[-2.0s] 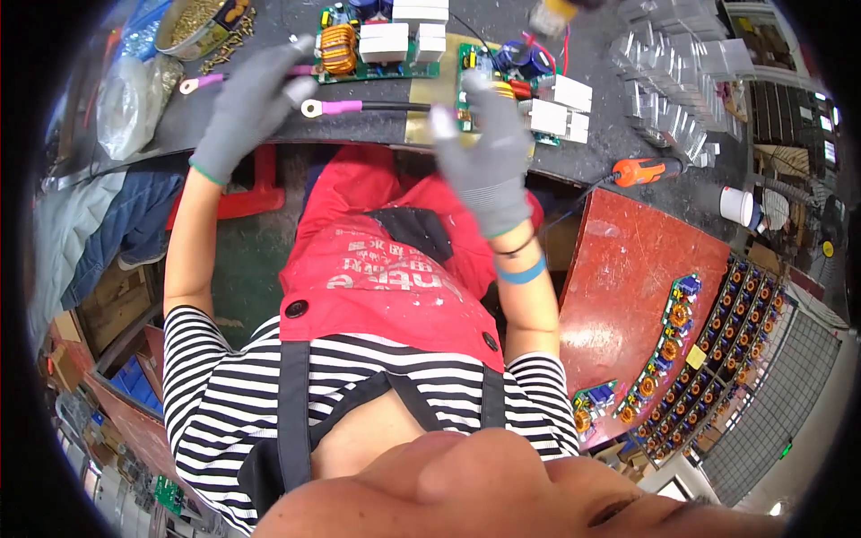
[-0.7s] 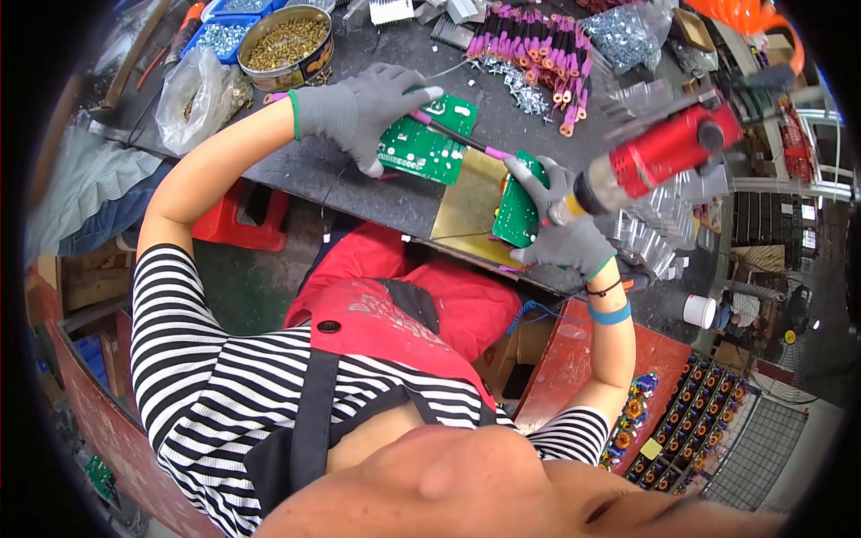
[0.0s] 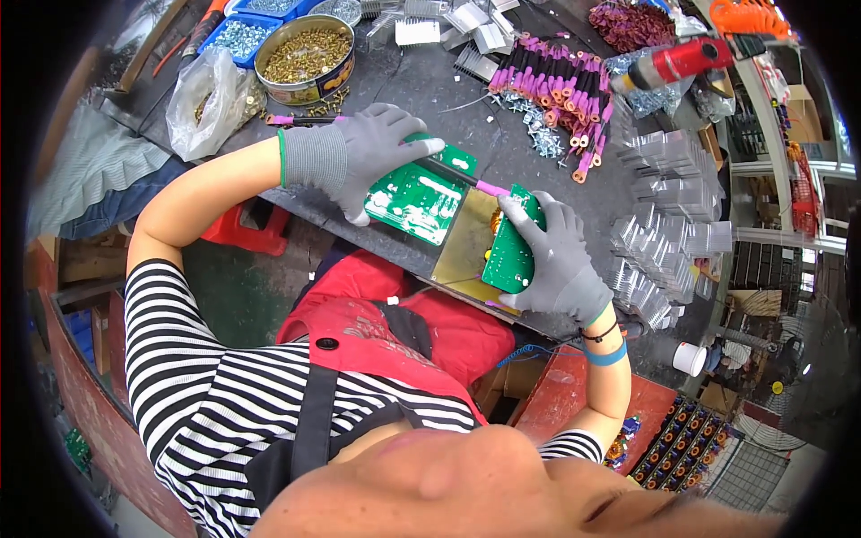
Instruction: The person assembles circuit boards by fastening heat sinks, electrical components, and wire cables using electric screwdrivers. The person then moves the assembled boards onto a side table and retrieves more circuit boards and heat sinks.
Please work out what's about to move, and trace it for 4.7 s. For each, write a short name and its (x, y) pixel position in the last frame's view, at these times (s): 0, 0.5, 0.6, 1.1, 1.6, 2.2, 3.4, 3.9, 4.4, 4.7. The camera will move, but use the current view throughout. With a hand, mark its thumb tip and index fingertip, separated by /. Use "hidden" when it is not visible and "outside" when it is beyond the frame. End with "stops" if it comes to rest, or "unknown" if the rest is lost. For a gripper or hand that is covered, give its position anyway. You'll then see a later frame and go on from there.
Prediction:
green circuit board with cable: (421, 192) (407, 181) stops
green circuit board with cable: (514, 242) (511, 254) (502, 256) stops
red electric screwdriver: (677, 63) (677, 63) (677, 63) (653, 170) (653, 214) (621, 219) (603, 227) (592, 165) (559, 132) (564, 143)
left hand: (357, 210)/(439, 144) (370, 227)/(445, 146) (382, 128)/(425, 56) outside outside (358, 181)/(373, 204) (426, 282)/(439, 311) (391, 257)/(408, 247) (363, 208)/(372, 217) (366, 202)/(373, 218)
right hand: (507, 294)/(503, 199) (520, 299)/(548, 191) (580, 283)/(614, 184) (657, 156)/(651, 95) (647, 212)/(635, 139) (657, 238)/(610, 125) (592, 218)/(593, 167) (576, 137)/(587, 114) (524, 92)/(538, 88) (514, 103)/(530, 96)

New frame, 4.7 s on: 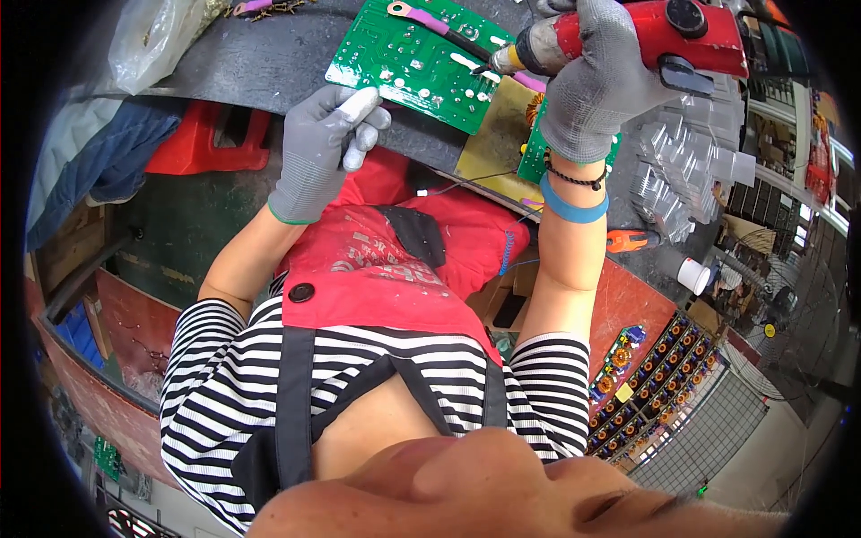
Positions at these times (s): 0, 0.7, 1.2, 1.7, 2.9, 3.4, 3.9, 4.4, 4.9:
red electric screwdriver: (619, 38) (651, 118) (650, 172) (657, 176) (591, 4) (655, 75) (659, 187) (659, 193) (656, 186)
left hand: (365, 91)/(374, 110) (404, 130)/(413, 148) (431, 159)/(441, 194) (436, 144)/(449, 188) (340, 72)/(346, 94) (356, 124)/(368, 119) (435, 179)/(429, 195) (444, 178)/(459, 196) (431, 125)/(463, 154)
right hand: outside (688, 71)/(682, 32) (662, 130)/(671, 69) (693, 172)/(721, 101) outside (697, 29)/(696, 6) (685, 156)/(687, 81) (683, 163)/(698, 95) (648, 150)/(660, 83)

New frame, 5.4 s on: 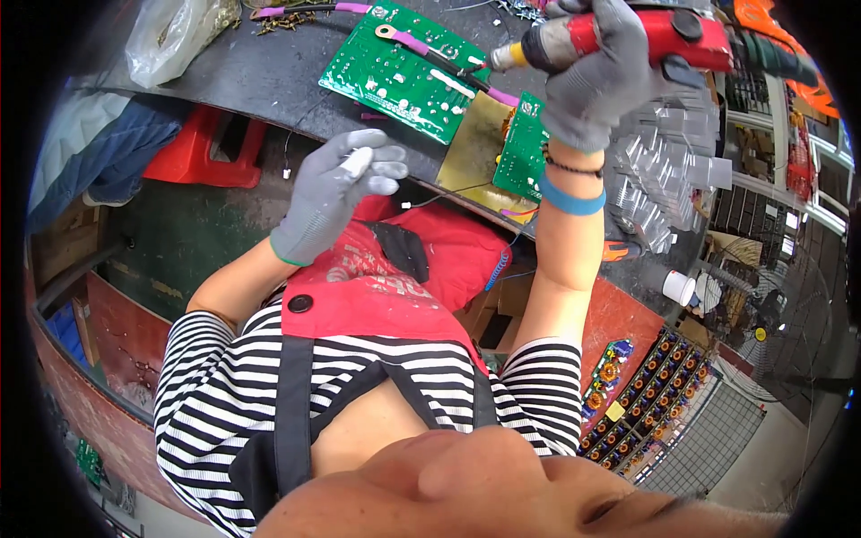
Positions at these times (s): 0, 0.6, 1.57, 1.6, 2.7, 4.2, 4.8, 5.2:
red electric screwdriver: (619, 39) outside (618, 84) (614, 91) (614, 136) outside (660, 202) (655, 244)
left hand: (364, 149)/(384, 139) (334, 92)/(343, 102) (371, 141)/(381, 139) (380, 144)/(391, 144) (411, 142)/(440, 175) (342, 102)/(358, 116) (432, 198)/(437, 198) (459, 216)/(458, 229)
right hand: outside outside (643, 49)/(634, 18) (637, 63)/(626, 25) (620, 105)/(627, 50) outside (684, 197)/(680, 134) (671, 237)/(673, 180)

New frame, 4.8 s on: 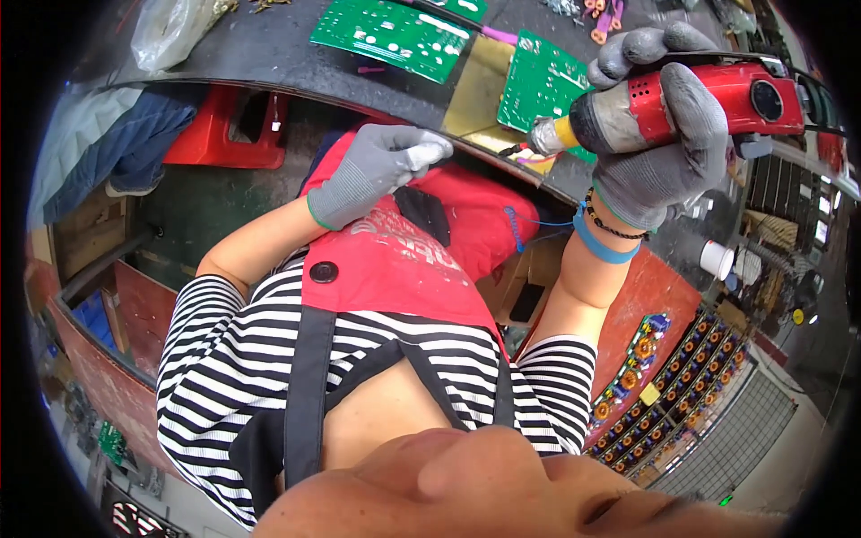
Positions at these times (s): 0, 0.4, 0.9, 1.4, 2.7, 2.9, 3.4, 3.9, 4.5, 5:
red electric screwdriver: (669, 105) (671, 151) (660, 142) (657, 133) (676, 151) (672, 143) (667, 137) (667, 142) (681, 149) (706, 128)
left hand: (436, 147)/(445, 149) (464, 161)/(467, 178) (479, 157)/(483, 190) (484, 143)/(495, 184) (497, 153)/(496, 173) (494, 148)/(506, 172) (491, 141)/(506, 172) (482, 142)/(491, 170) (477, 143)/(499, 148) (470, 119)/(474, 130)
right hand: (693, 93)/(673, 30) (688, 138)/(675, 74) (648, 106)/(653, 55) (668, 92)/(647, 48) (697, 113)/(696, 76) (690, 107)/(689, 71) (681, 100)/(685, 68) (692, 107)/(693, 70) (694, 117)/(704, 85) (718, 85)/(728, 89)

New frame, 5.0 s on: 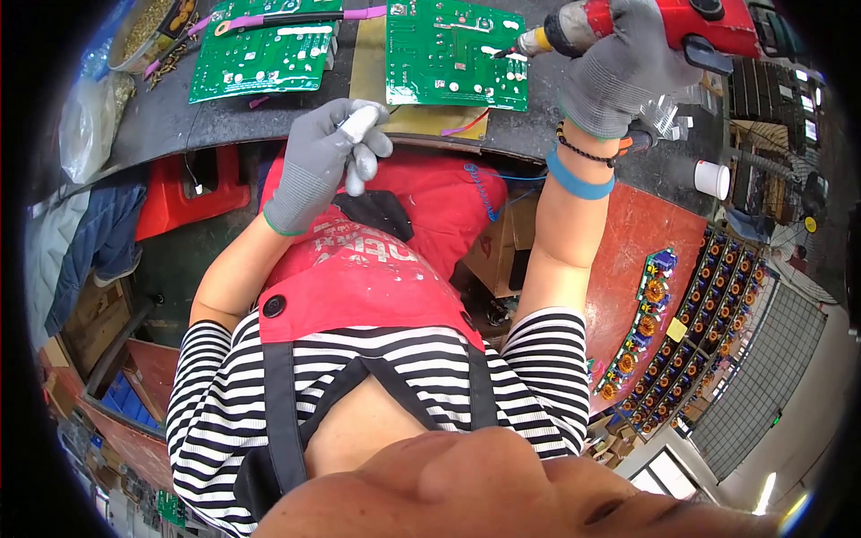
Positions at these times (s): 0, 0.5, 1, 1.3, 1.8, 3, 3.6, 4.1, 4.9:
red electric screwdriver: (642, 24) (613, 10) (642, 19) (581, 41) (552, 43) (655, 33) (626, 25) (632, 29) (541, 38)
left hand: (368, 109)/(382, 117) (384, 91)/(391, 99) (345, 116)/(356, 114) (376, 149)/(386, 136) (377, 152)/(402, 157) (354, 122)/(371, 125) (378, 90)/(385, 96) (341, 123)/(356, 115) (364, 140)/(399, 157)

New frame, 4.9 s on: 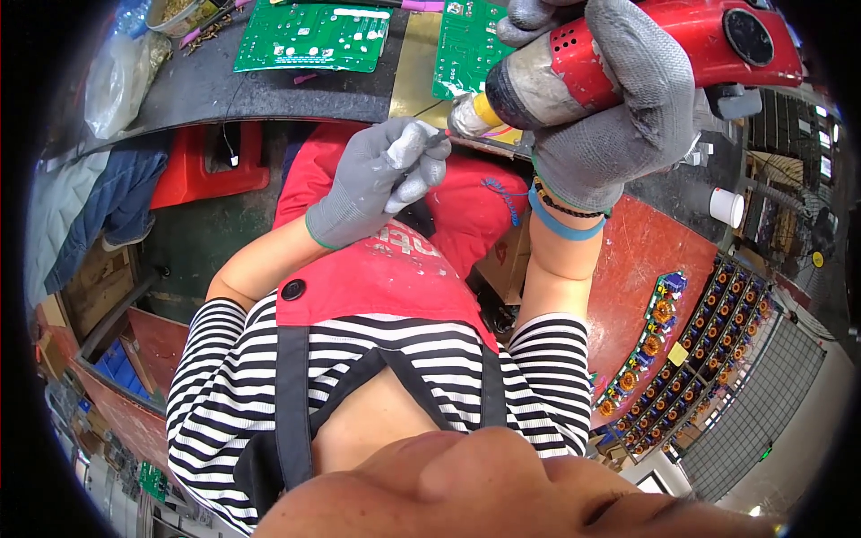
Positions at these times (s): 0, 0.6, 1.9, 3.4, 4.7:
red electric screwdriver: (612, 58) (675, 38) (645, 3) (643, 54) outside
left hand: (413, 128)/(441, 150) (405, 120)/(420, 108) (428, 94)/(430, 99) (415, 89)/(454, 132) (438, 64)/(440, 48)
right hand: (680, 11)/outside outside outside outside outside

